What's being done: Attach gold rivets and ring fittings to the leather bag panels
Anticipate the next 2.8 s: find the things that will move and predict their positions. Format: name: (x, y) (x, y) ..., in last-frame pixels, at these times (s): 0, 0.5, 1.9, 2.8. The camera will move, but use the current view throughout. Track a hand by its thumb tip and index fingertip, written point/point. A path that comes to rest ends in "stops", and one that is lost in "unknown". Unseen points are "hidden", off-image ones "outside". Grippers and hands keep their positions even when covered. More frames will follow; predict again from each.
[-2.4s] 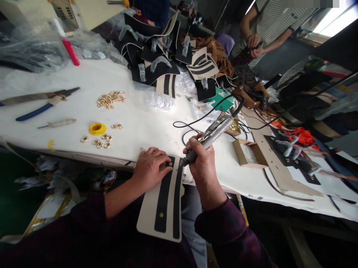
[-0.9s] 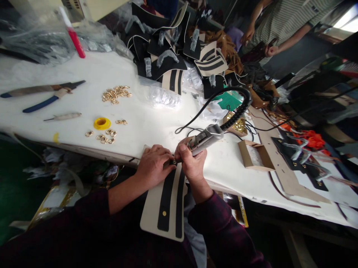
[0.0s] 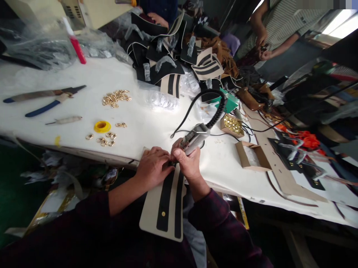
grey electric screwdriver: (191, 141) (182, 130) (210, 144) (210, 144)
black and beige leather panel: (163, 198) (163, 196) (183, 195) (174, 184)
right hand: (172, 149)/(176, 156) (186, 139)/(190, 133) (187, 225)/(192, 204) (182, 201)/(183, 201)

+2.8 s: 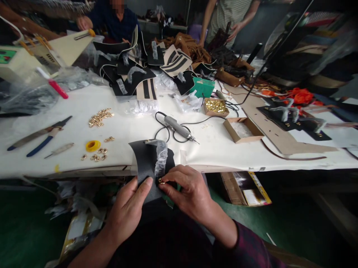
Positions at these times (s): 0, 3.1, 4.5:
black and beige leather panel: (153, 173) (160, 173) (158, 179)
left hand: (152, 178)/(159, 177) (149, 179)/(156, 170) (154, 175)/(159, 168)
right hand: (162, 184)/(162, 183) (181, 168)/(181, 156) (163, 172)/(160, 171)

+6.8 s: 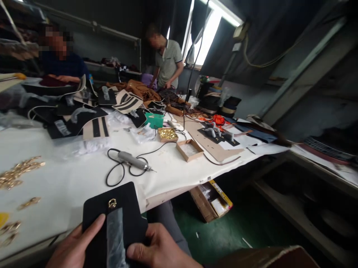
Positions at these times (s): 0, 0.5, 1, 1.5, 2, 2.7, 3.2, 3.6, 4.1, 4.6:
black and beige leather panel: (114, 232) (210, 133) (195, 139) stops
black and beige leather panel: (96, 127) (96, 127) (96, 127) (89, 126) (94, 123) (65, 263) outside outside outside (39, 255)
gold ring fitting: hidden hidden hidden hidden hidden hidden (9, 206) (22, 204) (18, 210) (24, 238)
right hand: (134, 251)/(123, 246) (221, 131)/(217, 135) (134, 171)/(136, 168) (80, 138)/(87, 134) (95, 127)/(99, 132) (100, 246)/(105, 246) (33, 207)/(26, 207) (35, 200)/(36, 198) (22, 214)/(30, 208) (42, 231)/(30, 229)

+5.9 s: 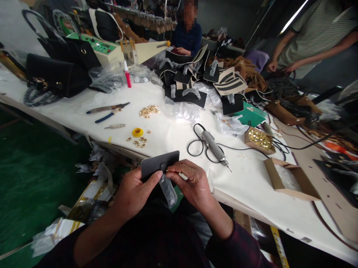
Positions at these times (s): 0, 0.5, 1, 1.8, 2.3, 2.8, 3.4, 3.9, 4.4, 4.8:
black and beige leather panel: (161, 170) (164, 169) (166, 172) (166, 172) (168, 178) (190, 208) (187, 204) stops
left hand: (162, 171)/(162, 170) (161, 173)/(163, 170) (161, 176)/(169, 168) (165, 186)/(171, 171) (163, 210)/(167, 173) (175, 190)/(187, 177) (191, 182)/(197, 175) (193, 181)/(197, 174) (197, 178)/(198, 173) (197, 179)/(198, 173)
right hand: (167, 174)/(167, 172) (167, 173)/(169, 174) (168, 174)/(171, 178) (171, 175)/(171, 170) (166, 197)/(174, 168) (193, 181)/(189, 184) (200, 177)/(197, 182) (199, 176)/(198, 178) (202, 177)/(202, 177) (202, 174)/(204, 178)

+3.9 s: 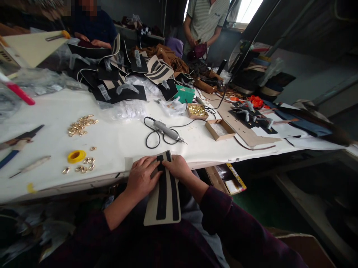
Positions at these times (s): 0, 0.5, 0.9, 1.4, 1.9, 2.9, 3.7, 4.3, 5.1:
small gold rivet: hidden hidden hidden hidden hidden hidden (194, 135) (161, 161) (161, 162)
right hand: (164, 162)/(164, 164) (167, 161)/(167, 161) (166, 159)/(169, 161) (192, 141)/(191, 142) (190, 130)/(189, 130) (191, 130)/(191, 132) (192, 129)/(191, 131) (163, 160)/(163, 163) (163, 160)/(164, 161)

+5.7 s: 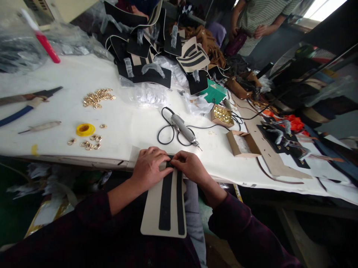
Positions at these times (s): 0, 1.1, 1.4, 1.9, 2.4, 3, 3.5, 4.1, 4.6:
grey electric screwdriver: (184, 130) (199, 125) (204, 135) (204, 141) (202, 145) (198, 144) (193, 143) (185, 136) (166, 122)
right hand: (172, 161)/(173, 163) (197, 132)/(194, 129) (184, 148)/(190, 135) (187, 143)/(185, 147) (181, 143)/(184, 149) (173, 144)/(179, 152) (169, 148)/(176, 152) (175, 152)/(169, 140) (168, 129)/(171, 123)

